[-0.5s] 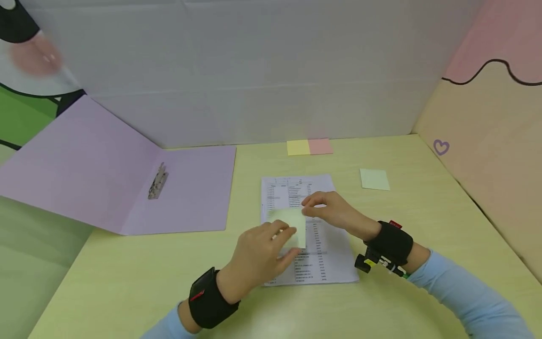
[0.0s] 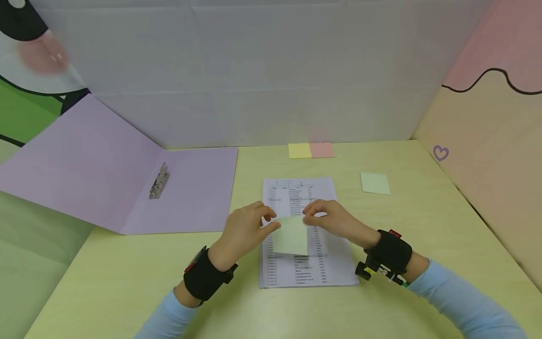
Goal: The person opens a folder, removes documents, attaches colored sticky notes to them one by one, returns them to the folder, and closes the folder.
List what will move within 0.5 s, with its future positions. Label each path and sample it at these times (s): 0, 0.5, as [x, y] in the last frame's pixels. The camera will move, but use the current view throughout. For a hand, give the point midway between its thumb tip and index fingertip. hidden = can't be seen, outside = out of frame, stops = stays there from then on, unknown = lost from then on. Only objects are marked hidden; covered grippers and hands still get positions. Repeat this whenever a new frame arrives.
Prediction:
left hand: [270, 223] [269, 209]
right hand: [297, 221] [297, 208]

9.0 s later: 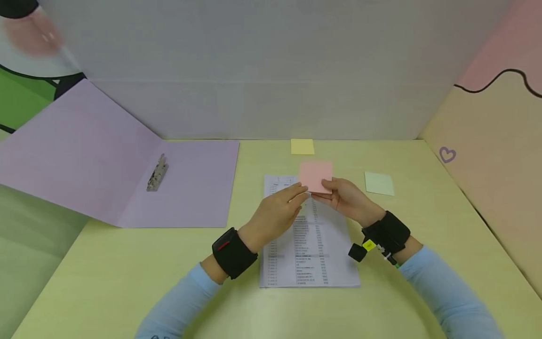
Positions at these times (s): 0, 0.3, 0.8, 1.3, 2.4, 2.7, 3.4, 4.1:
pink sticky note pad: [316, 177] [308, 193] [308, 199] [307, 210] [304, 214] [303, 216] [303, 227] [303, 226]
pink sticky note: hidden hidden hidden hidden [304, 212] [303, 213] [295, 207] [295, 206]
left hand: [296, 200] [294, 205] [294, 212] [295, 224] [292, 228] [294, 228] [289, 222] [291, 219]
right hand: [311, 179] [305, 194] [303, 193] [301, 189] [298, 194] [296, 196] [286, 214] [284, 209]

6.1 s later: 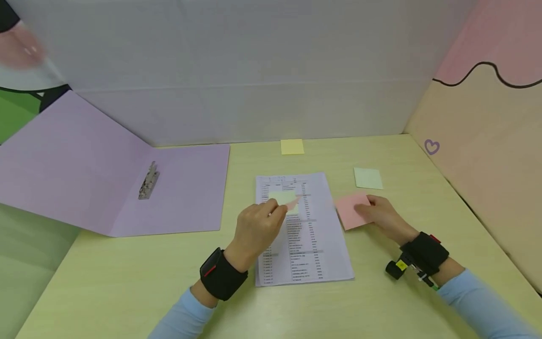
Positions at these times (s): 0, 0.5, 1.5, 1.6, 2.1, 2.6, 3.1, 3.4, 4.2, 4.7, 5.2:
pink sticky note pad: [352, 211] [374, 199] stops
pink sticky note: [290, 205] [291, 207] [292, 211] [290, 212] [297, 225] [300, 227] [300, 231] stops
left hand: [274, 209] [273, 211] [278, 215] [280, 216] [293, 235] [282, 213] [279, 214] [278, 216] [278, 221] stops
right hand: [345, 204] [373, 193] unknown

